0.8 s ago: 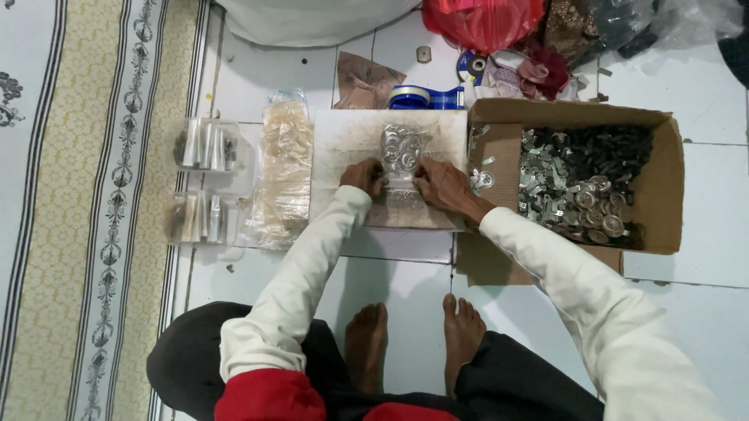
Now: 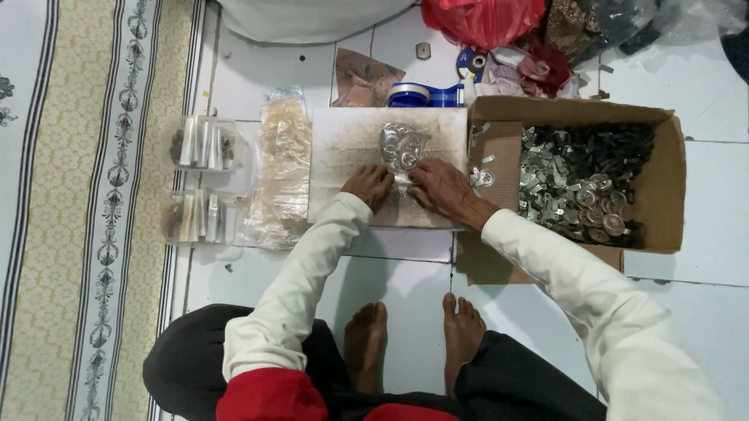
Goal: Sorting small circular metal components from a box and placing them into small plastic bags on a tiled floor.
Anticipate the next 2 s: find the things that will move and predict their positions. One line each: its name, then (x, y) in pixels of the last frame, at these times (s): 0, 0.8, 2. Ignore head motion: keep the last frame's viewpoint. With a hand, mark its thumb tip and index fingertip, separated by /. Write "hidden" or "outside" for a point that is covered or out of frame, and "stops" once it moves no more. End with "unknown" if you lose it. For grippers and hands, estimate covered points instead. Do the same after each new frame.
left hand: (387, 191)/(388, 180) (381, 170)/(375, 162) (409, 198)/(402, 171)
right hand: (413, 188)/(410, 175) (418, 172)/(419, 166) (441, 110)/(444, 114)

